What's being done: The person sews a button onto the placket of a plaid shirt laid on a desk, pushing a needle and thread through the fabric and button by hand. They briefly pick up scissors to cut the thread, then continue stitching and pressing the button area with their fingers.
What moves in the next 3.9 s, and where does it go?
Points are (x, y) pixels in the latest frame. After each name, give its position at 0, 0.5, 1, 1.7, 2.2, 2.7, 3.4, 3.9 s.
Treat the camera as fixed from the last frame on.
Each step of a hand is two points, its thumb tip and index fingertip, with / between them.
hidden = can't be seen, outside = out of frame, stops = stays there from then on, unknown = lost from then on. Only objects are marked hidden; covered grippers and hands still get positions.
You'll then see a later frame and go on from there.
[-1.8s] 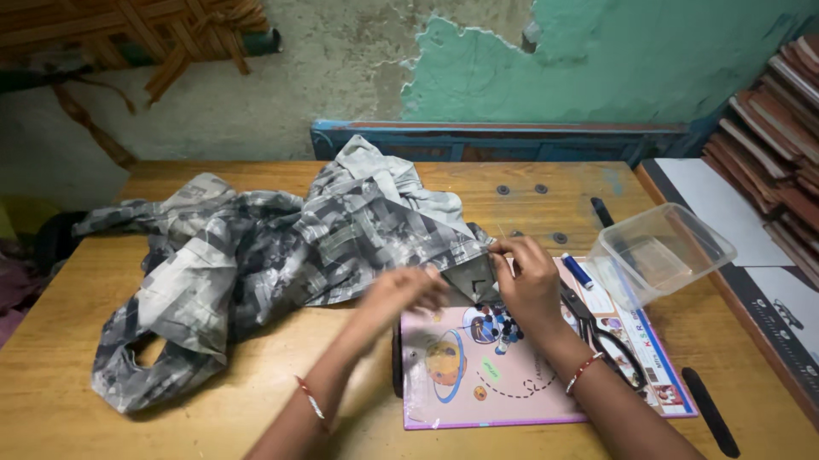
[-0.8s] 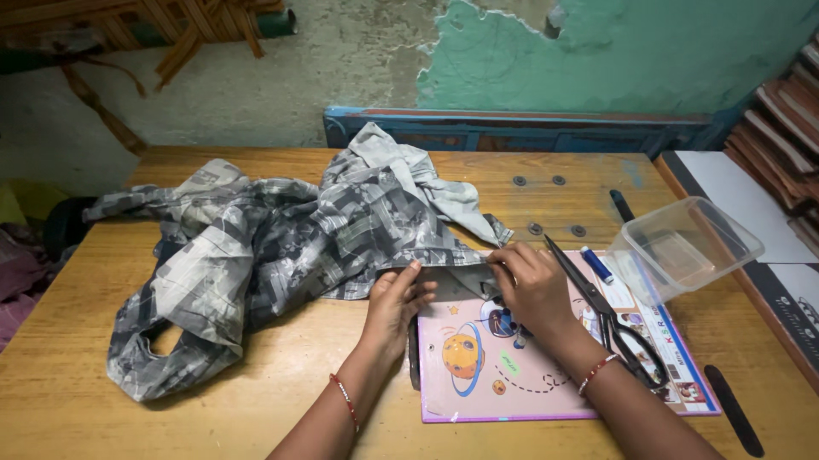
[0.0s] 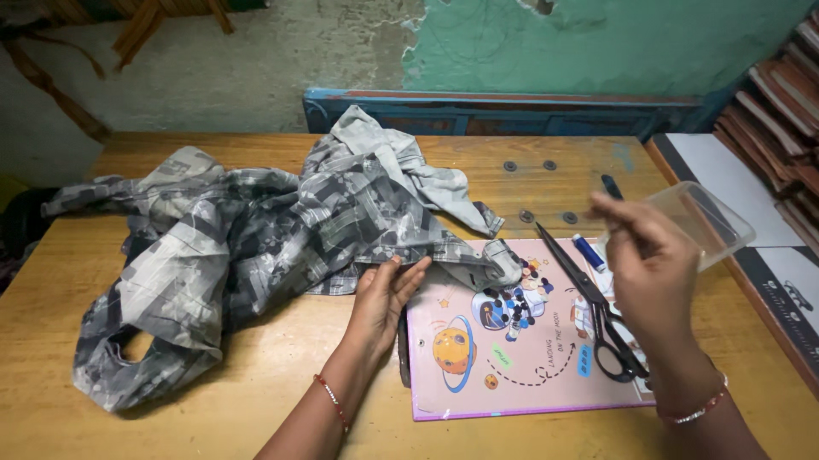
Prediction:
small pale button: hidden hidden hidden (453, 256) (424, 252) (421, 256) stops
sewing needle with thread: (592, 204) hidden hidden (453, 254) (426, 246) (433, 241) (460, 208) (426, 288)
left hand: (395, 257)/(399, 267) (408, 262)/(408, 279) (407, 261)/(414, 267) (415, 260)/(424, 267) (421, 261)/(431, 262) (417, 258)/(425, 266) (418, 258)/(424, 264) (414, 261)/(422, 273)
right hand: (608, 221)/(589, 203) (545, 283)/(545, 277) (535, 286)/(542, 283) (456, 259)/(456, 254) (432, 249)/(432, 245) (436, 244)/(432, 240) (473, 224)/(457, 206) (433, 292)/(430, 290)

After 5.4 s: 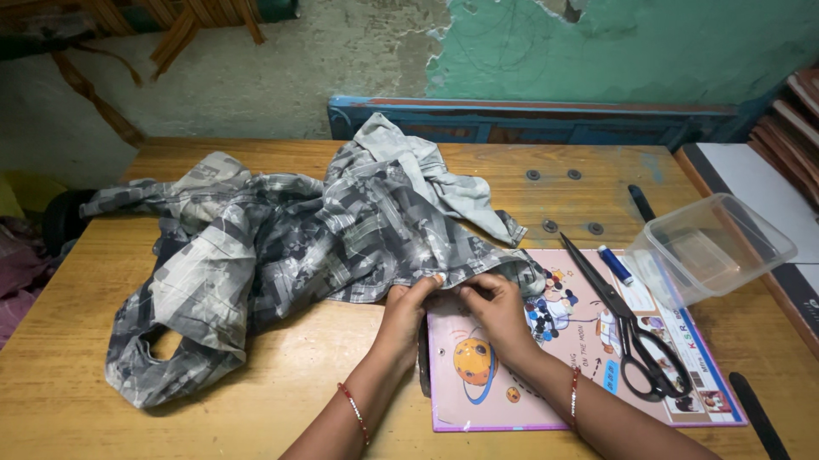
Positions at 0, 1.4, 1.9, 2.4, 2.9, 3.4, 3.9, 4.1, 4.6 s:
sewing needle with thread: hidden hidden hidden hidden hidden hidden (455, 281) (464, 282) (518, 237)
left hand: (436, 279)/(449, 285) (439, 277)/(450, 284) (436, 278)/(445, 285) (441, 282)/(450, 288) (439, 274)/(445, 270) (432, 268)/(436, 263) (451, 283)/(451, 281) (449, 280)/(450, 281) (441, 273)/(444, 267)
right hand: (460, 291)/(457, 288) (464, 290)/(457, 284) (464, 291)/(456, 287) (463, 290)/(460, 281) (484, 280)/(478, 277) (490, 262)/(487, 295) (466, 289)/(463, 282) (474, 288)/(471, 285) (524, 243)/(521, 240)

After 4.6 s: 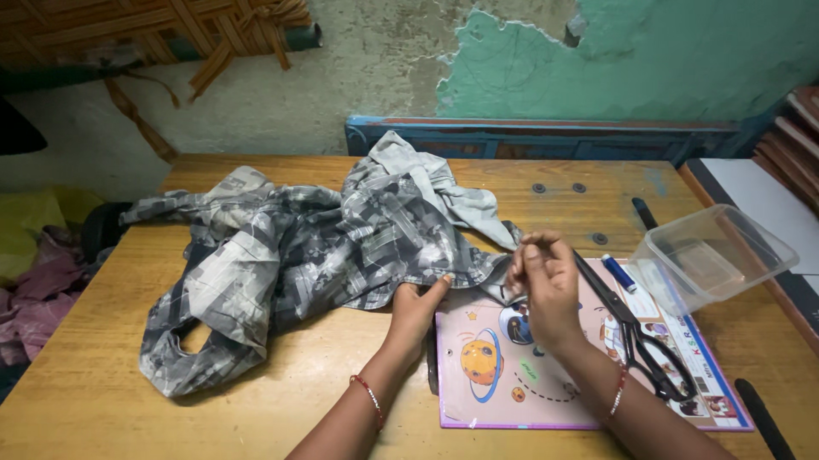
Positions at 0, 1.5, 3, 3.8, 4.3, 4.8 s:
sewing needle with thread: (522, 243) (463, 278) (459, 282) (462, 278) (470, 282) (446, 293)
left hand: (450, 278)/(452, 273) (448, 279)/(454, 283) (454, 288)/(448, 282) (457, 286)/(456, 290) (439, 270)/(444, 285) (437, 267)/(437, 286)
right hand: (527, 249)/(524, 246) (473, 277)/(465, 270) (465, 290)/(463, 275) (466, 284)/(464, 268) (487, 284)/(473, 277) (473, 309)/(457, 295)

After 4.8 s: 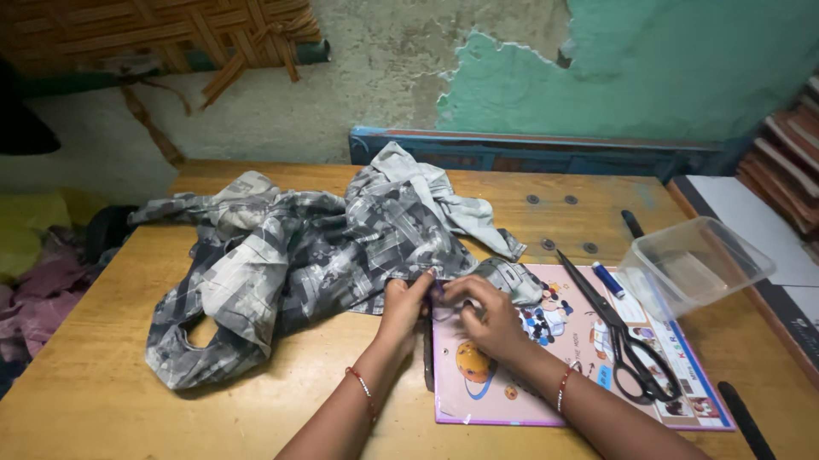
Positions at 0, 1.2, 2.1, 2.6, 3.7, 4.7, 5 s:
grey plaid shirt: (329, 257) (334, 257) (345, 263) (347, 269) (326, 257) stops
small pale button: (433, 272) (439, 268) (439, 278) (443, 281) (442, 290) (431, 281) (427, 279)
sewing needle with thread: (442, 294) hidden hidden hidden hidden (480, 284) (446, 306)
left hand: (433, 270)/(434, 288) (445, 260)/(445, 270) (444, 265)/(443, 277) (447, 270)/(447, 279) (438, 293)/(442, 302) (427, 283)/(431, 290) (421, 282)/(425, 292)
right hand: (468, 310)/(452, 297) (455, 303)/(454, 268) (450, 304)/(451, 280) (453, 308)/(453, 283) (467, 307)/(455, 297) (473, 283)/(472, 280) (453, 310)/(453, 305)

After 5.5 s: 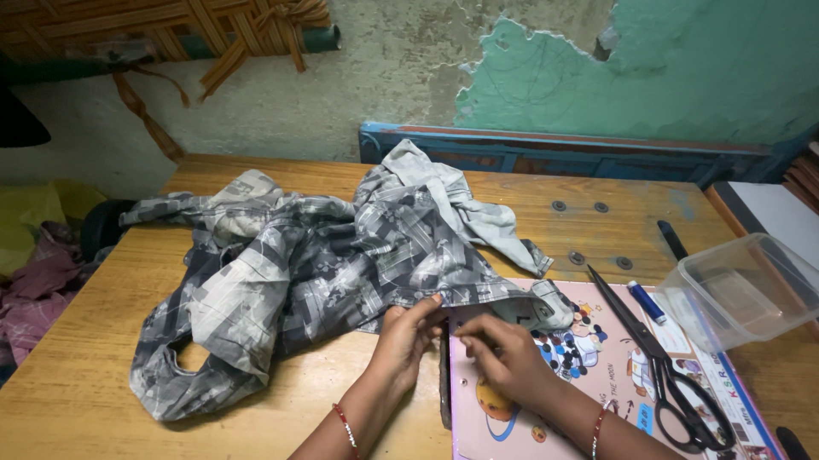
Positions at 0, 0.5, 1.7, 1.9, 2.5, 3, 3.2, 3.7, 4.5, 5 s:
small pale button: (440, 296) (440, 291) (450, 294) (452, 292) (456, 299) (462, 304) stops
sewing needle with thread: (458, 336) (475, 318) (453, 344) (452, 347) hidden hidden hidden hidden hidden hidden
left hand: (435, 298)/(439, 308) (436, 290)/(440, 299) (446, 295)/(453, 313) (441, 291)/(451, 308) (454, 300)/(458, 316) (460, 305)/(466, 318) stops
right hand: (469, 342)/(463, 336) (475, 324)/(471, 320) (458, 349)/(461, 341) (455, 354)/(461, 346) (497, 322)/(488, 317) (486, 323)/(474, 318) (483, 322)/(475, 317) (485, 319)/(477, 313) (493, 322)/(479, 314) (491, 322)/(479, 318)

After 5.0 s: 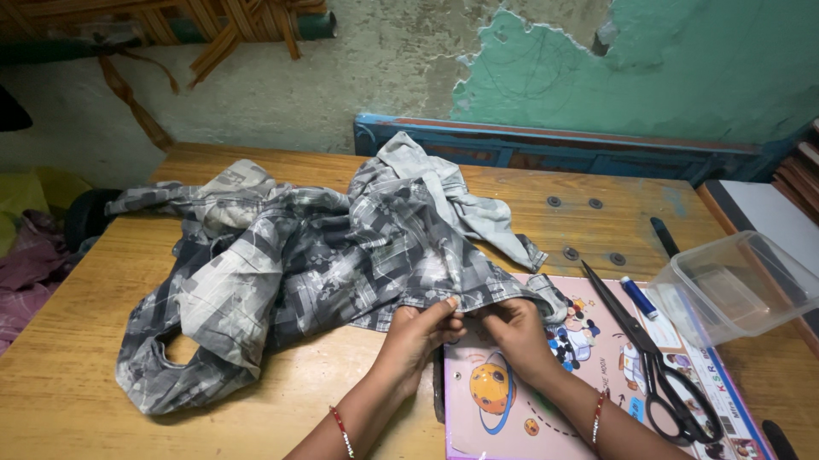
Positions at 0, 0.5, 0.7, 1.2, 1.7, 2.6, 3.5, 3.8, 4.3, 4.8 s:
small pale button: (457, 302) (458, 305) (454, 304) (446, 295) (437, 290) (451, 311) stops
sewing needle with thread: hidden hidden hidden hidden hidden (475, 312) (460, 303) (481, 295) (469, 299) (469, 304)
left hand: (451, 301)/(460, 312) (454, 305)/(459, 315) (451, 303)/(456, 315) (442, 296)/(447, 307) (435, 288)/(442, 300) (450, 309)/(451, 319) (448, 304)/(449, 317) (449, 305)/(455, 307) (451, 305)/(457, 307) (445, 298)/(449, 310)
right hand: (484, 317)/(472, 313) (484, 314)/(477, 312) (497, 310)/(486, 312) (494, 310)/(485, 311) (524, 279)/(504, 317) (479, 319)/(481, 315) (473, 315)/(466, 301) (480, 300)/(483, 297) (474, 306)/(472, 289) (473, 307)/(475, 305)

